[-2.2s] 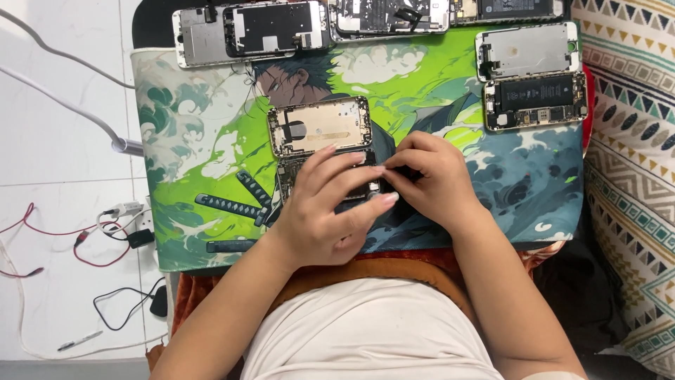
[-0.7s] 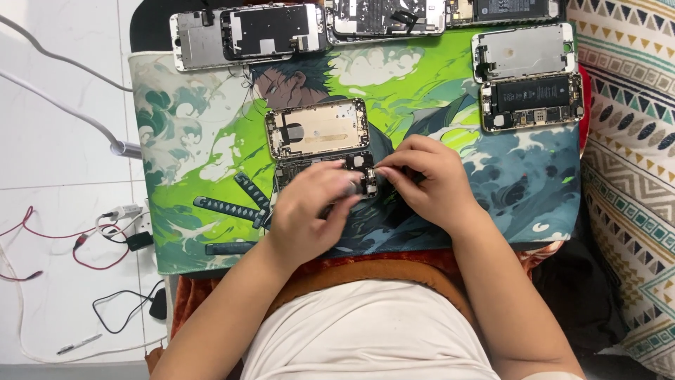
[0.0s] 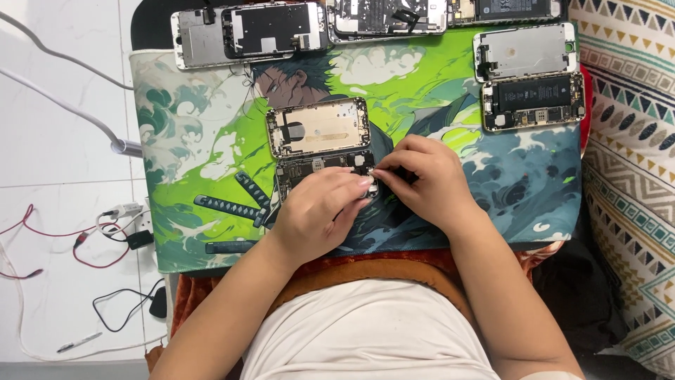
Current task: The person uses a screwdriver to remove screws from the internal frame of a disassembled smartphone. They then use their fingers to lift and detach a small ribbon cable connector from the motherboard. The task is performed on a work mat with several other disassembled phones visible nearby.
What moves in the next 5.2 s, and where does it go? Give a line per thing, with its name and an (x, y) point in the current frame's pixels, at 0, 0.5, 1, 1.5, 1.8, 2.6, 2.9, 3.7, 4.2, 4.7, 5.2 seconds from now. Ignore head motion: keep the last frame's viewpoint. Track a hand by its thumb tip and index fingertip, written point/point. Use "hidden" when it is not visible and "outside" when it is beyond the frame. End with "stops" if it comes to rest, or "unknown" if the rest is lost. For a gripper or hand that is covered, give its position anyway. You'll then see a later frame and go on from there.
small precision screwdriver: (365, 191) (371, 195) (370, 200) (350, 187) (339, 179) (366, 180) (370, 182) hidden hidden (376, 185) (345, 174)
left hand: (364, 195)/(371, 180) (357, 205)/(396, 202) (374, 203)/(379, 196) (361, 197)/(383, 190) (348, 185)/(329, 158) (367, 186)/(369, 169) (368, 187)/(376, 170) (370, 187)/(390, 176) (372, 198)/(398, 194) (373, 201)/(395, 190) (357, 180)/(340, 158)
right hand: (380, 169)/(381, 168) (381, 169)/(382, 170) (380, 168)/(383, 167) (380, 169)/(381, 168) (380, 170)/(379, 171) (391, 155)/(390, 155) (387, 162)/(389, 161) (388, 165)/(390, 164) (389, 165)/(390, 162) (386, 163)/(386, 165) (382, 172)/(383, 171)

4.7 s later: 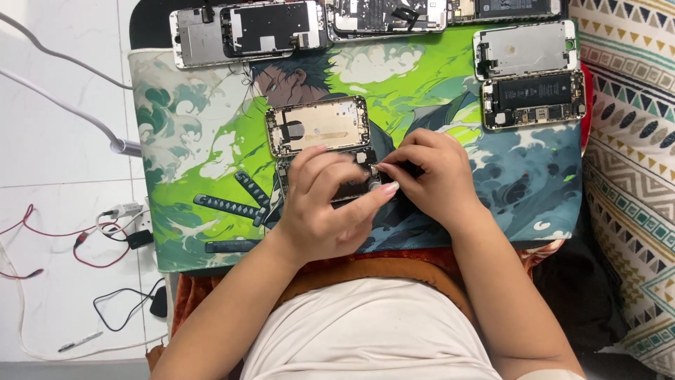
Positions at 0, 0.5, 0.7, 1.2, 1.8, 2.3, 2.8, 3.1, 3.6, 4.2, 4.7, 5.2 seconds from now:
small precision screwdriver: (376, 184) (345, 173) (358, 179) (368, 180) (349, 176) (361, 178) (356, 176) (353, 175) (349, 173) (362, 189) (369, 190) (376, 196)
left hand: (373, 200)/(395, 189) (357, 179)/(340, 157) (367, 186)/(362, 164) (372, 186)/(376, 167) (360, 181)/(344, 160) (366, 183)/(369, 163) (370, 194)/(382, 173) (373, 192)/(389, 179) (356, 180)/(340, 152) (372, 193)/(371, 175) (370, 193)/(376, 179) (365, 210)/(397, 202)

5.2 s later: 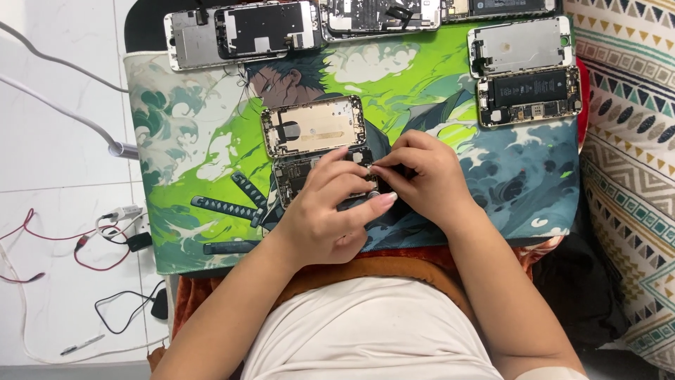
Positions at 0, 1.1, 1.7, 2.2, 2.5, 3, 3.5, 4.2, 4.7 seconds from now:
small precision screwdriver: (372, 195) hidden (348, 177) (358, 172) (364, 173) (373, 181) (361, 172) (343, 159) (361, 156)
left hand: (361, 210)/(394, 201) (370, 194)/(384, 186) (358, 183)/(343, 157) (365, 178)/(361, 157) (366, 177)/(370, 157) (358, 195)/(393, 183) (374, 183)/(387, 164) (354, 164)/(344, 138) (364, 163)/(370, 132)
right hand: (380, 165)/(381, 166) (380, 164)/(379, 165) (371, 177)/(372, 178) (385, 157)/(385, 157) (383, 161)/(383, 161) (380, 161)/(381, 162) (387, 160)/(386, 158) (388, 157)/(388, 157) (386, 165)/(389, 166)

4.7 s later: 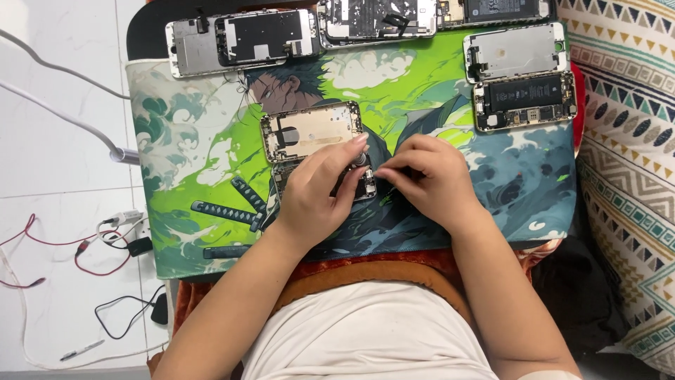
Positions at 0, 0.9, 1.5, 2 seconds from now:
left hand: (362, 167)/(368, 136) (364, 173)/(369, 151) (364, 173)/(373, 153) (365, 172)/(362, 155)
right hand: (384, 169)/(387, 170) (378, 173)/(382, 176) (377, 175)/(382, 177) (374, 182)/(385, 179)

